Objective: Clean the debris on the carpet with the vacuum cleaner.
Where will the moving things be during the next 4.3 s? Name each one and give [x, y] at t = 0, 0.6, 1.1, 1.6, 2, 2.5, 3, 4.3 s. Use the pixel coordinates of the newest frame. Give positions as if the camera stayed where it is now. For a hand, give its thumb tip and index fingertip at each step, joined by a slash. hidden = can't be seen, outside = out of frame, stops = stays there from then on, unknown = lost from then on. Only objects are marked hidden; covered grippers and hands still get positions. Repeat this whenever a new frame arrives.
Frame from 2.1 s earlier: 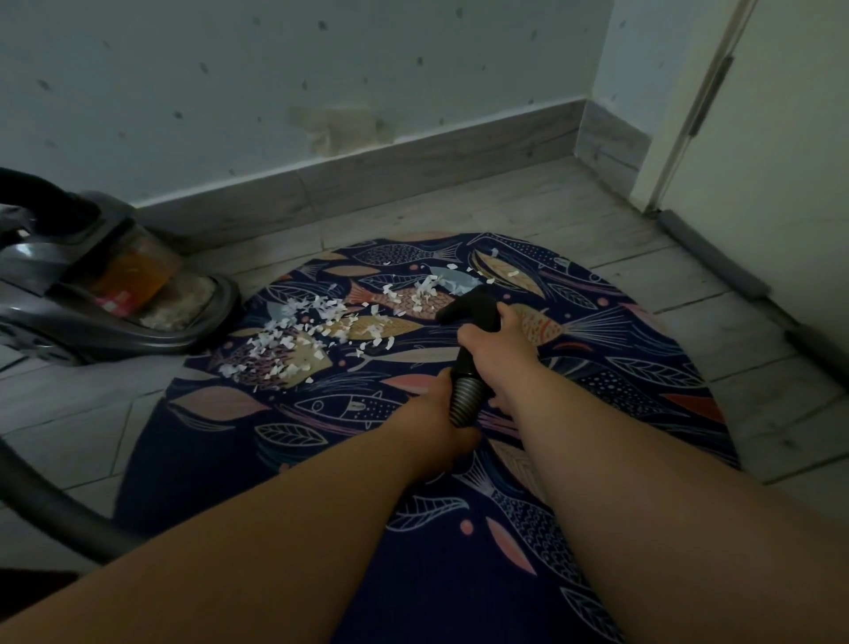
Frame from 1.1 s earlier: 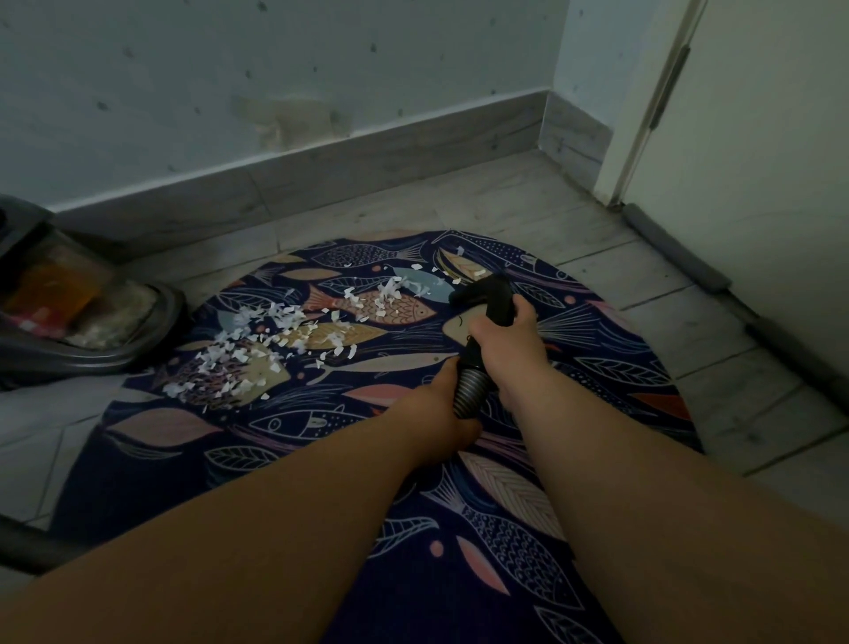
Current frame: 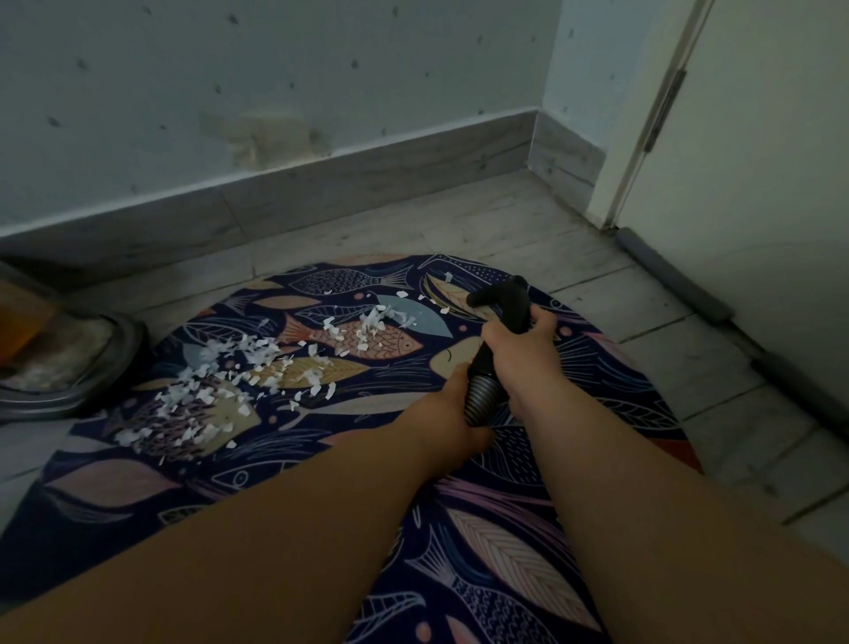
black vacuum nozzle with ribbed hose: [508, 309] [480, 319] [475, 315] [427, 298] [484, 291] [483, 266] [489, 258] [422, 356]
left hand: [494, 432]/[468, 353] [472, 452]/[444, 365] [462, 436]/[435, 357] [418, 414]/[392, 340] [461, 402]/[438, 332] [464, 375]/[442, 296] [466, 361]/[448, 287] [427, 520]/[391, 406]
right hand: [489, 327]/[526, 307] [458, 335]/[497, 315] [455, 332]/[490, 309] [412, 313]/[444, 294] [458, 304]/[496, 292] [466, 279]/[496, 269] [471, 272]/[503, 263] [405, 376]/[445, 344]

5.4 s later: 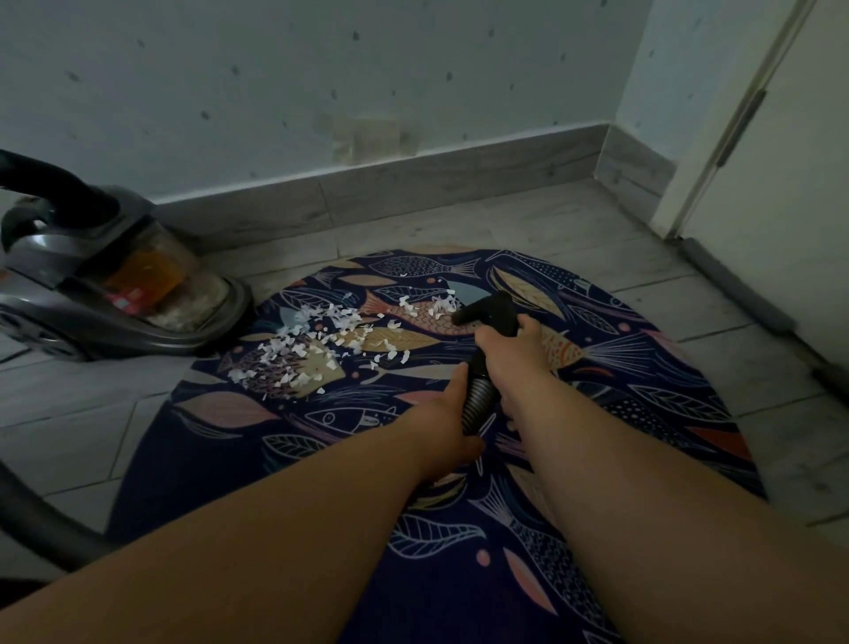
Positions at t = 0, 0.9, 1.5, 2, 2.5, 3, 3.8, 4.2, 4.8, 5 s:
black vacuum nozzle with ribbed hose: [496, 320] [500, 316] [510, 310] [459, 310] [498, 298] [483, 292] [441, 290] [469, 277] [397, 282] [397, 281]
left hand: [484, 442]/[463, 354] [492, 436]/[467, 350] [495, 423]/[473, 344] [452, 425]/[428, 344] [485, 404]/[460, 330] [470, 395]/[446, 324] [428, 395]/[408, 324] [458, 377]/[436, 309] [403, 383]/[371, 320] [400, 382]/[372, 315]
right hand: [482, 332]/[519, 315] [482, 325]/[518, 310] [491, 321]/[528, 305] [437, 320]/[471, 306] [481, 311]/[515, 294] [465, 303]/[497, 288] [424, 305]/[456, 289] [456, 291]/[488, 274] [387, 297]/[418, 279] [387, 296]/[418, 279]

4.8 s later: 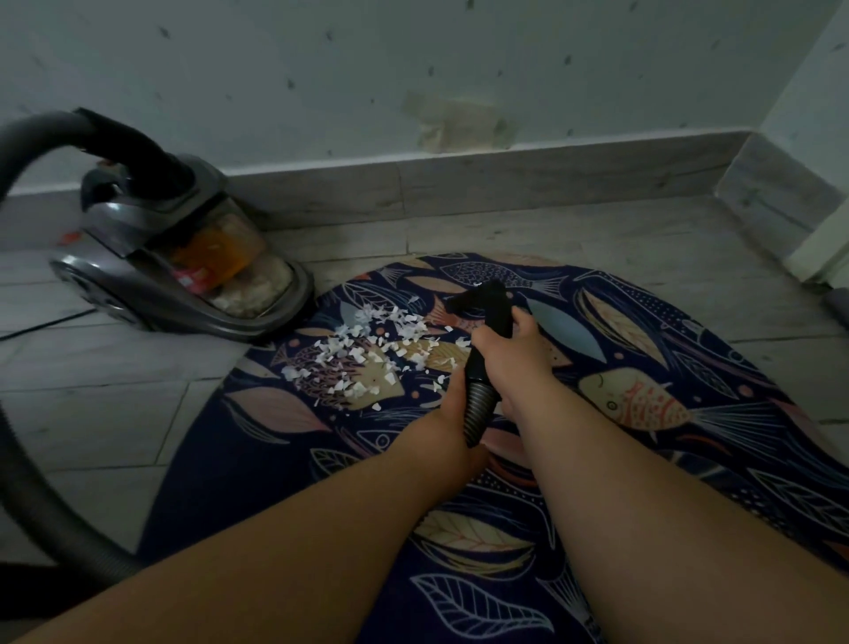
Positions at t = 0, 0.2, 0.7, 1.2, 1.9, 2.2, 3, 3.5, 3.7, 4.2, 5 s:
black vacuum nozzle with ribbed hose: [494, 313] [494, 312] [519, 293] [520, 304] [505, 491] [482, 496] [397, 500] [323, 518] [338, 522] [440, 498] [496, 468]
left hand: [490, 445]/[459, 357] [486, 441]/[459, 351] [509, 410]/[481, 329] [507, 425]/[481, 338] outside/[434, 520] outside/[402, 534] outside/[346, 551] outside/[272, 573] outside/[289, 573] outside/[383, 547] outside/[433, 514]
right hand: [477, 327]/[512, 307] [477, 327]/[513, 307] [501, 309]/[538, 287] [499, 317]/[544, 296] [433, 515]/[540, 469] [441, 517]/[516, 478] [367, 533]/[429, 480] [286, 550]/[362, 492] [310, 550]/[373, 501] [407, 529]/[472, 485] [454, 500]/[514, 464]

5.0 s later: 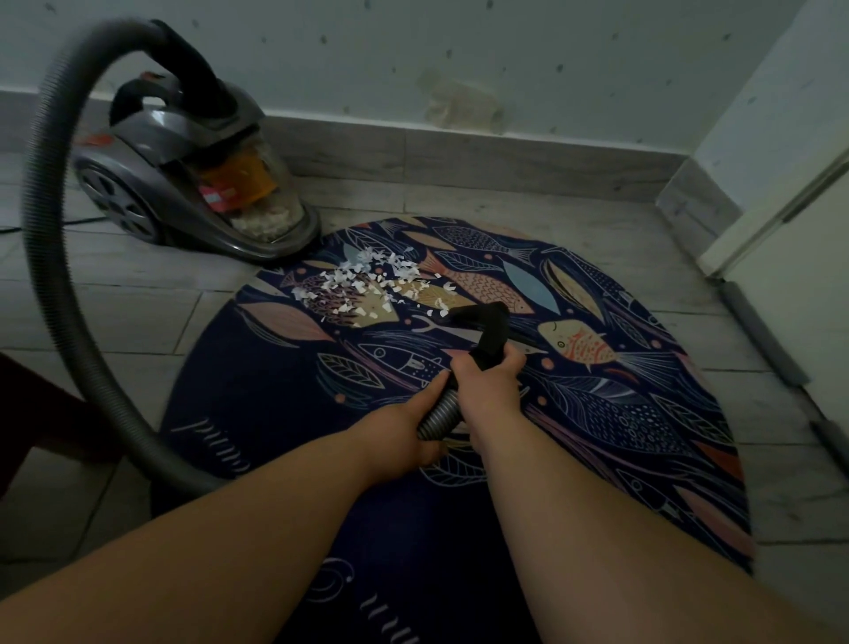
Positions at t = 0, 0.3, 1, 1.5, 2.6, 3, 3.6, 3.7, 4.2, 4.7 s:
black vacuum nozzle with ribbed hose: [490, 335] [468, 327] [475, 328] [485, 318] [452, 295] [436, 312] [394, 329] [384, 328] [343, 331] [386, 332]
left hand: [445, 446]/[443, 362] [431, 441]/[429, 354] [431, 438]/[432, 355] [443, 425]/[441, 345] [428, 402]/[415, 326] [417, 427]/[401, 344] [376, 454]/[360, 362] [366, 457]/[350, 362] [325, 454]/[308, 362] [368, 453]/[356, 361]
right hand: [457, 356]/[498, 344] [441, 352]/[481, 337] [444, 353]/[490, 335] [457, 343]/[499, 327] [428, 323]/[464, 306] [415, 341]/[455, 321] [370, 356]/[412, 334] [358, 358]/[403, 334] [320, 359]/[367, 335] [363, 355]/[403, 337]

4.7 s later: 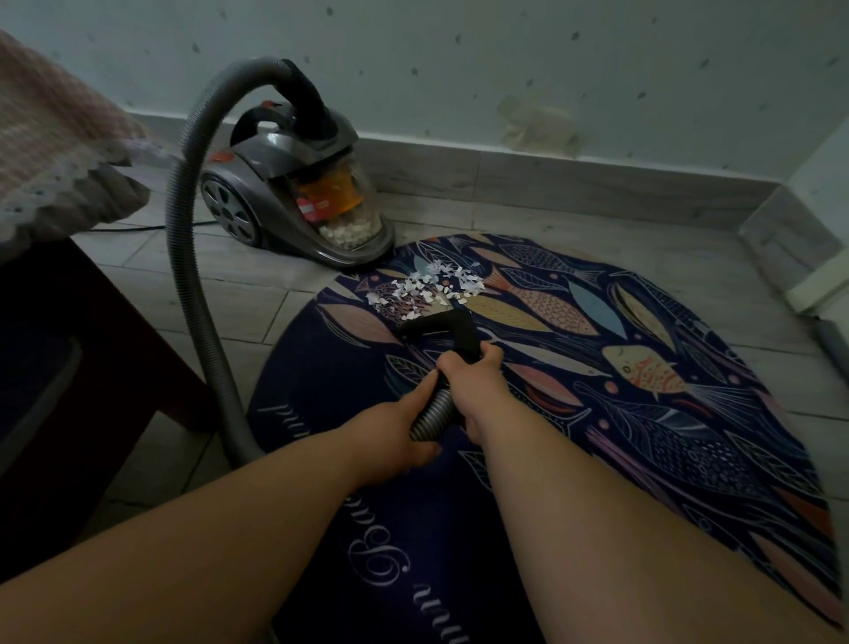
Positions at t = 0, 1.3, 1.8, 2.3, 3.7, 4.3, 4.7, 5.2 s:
black vacuum nozzle with ribbed hose: [463, 337] [560, 363] [548, 358] [494, 341] [405, 308] [397, 300] [428, 315] [443, 316]
left hand: [442, 447]/[435, 361] [528, 474]/[529, 381] [510, 454]/[514, 364] [449, 435]/[454, 352] [373, 402]/[369, 327] [371, 396]/[367, 321] [390, 412]/[392, 335] [404, 409]/[406, 335]
right hand: [440, 357]/[475, 345] [526, 380]/[567, 367] [508, 367]/[558, 356] [463, 356]/[515, 344] [374, 326]/[423, 305] [369, 321]/[417, 296] [408, 336]/[456, 317] [414, 337]/[466, 316]

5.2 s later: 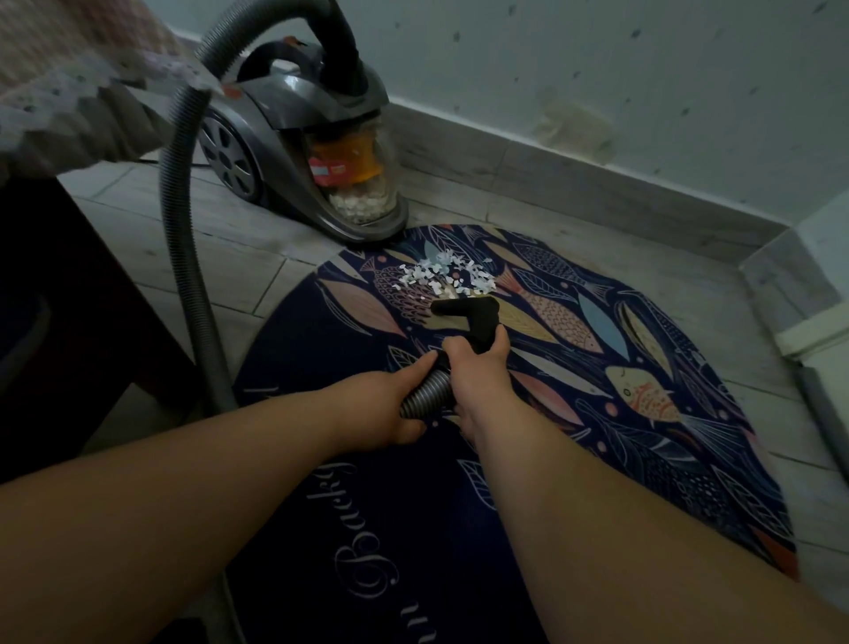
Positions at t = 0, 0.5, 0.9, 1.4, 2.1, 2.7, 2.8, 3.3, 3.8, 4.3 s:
black vacuum nozzle with ribbed hose: [479, 324] [438, 300] [449, 307] [543, 351] [527, 331] [483, 306] [478, 304] [472, 302] [525, 319] [541, 321]
left hand: [428, 424]/[436, 340] [396, 402]/[398, 319] [406, 412]/[410, 326] [487, 450]/[500, 365] [471, 422]/[481, 342] [435, 402]/[440, 323] [429, 399]/[434, 321] [425, 400]/[432, 321] [476, 411]/[485, 332] [487, 408]/[497, 332]
right hand: [442, 342]/[496, 324] [404, 319]/[456, 300] [426, 329]/[470, 314] [517, 370]/[567, 358] [489, 346]/[541, 334] [453, 327]/[502, 311] [447, 324]/[498, 307] [441, 323]/[491, 307] [495, 334]/[543, 324] [508, 336]/[557, 327]

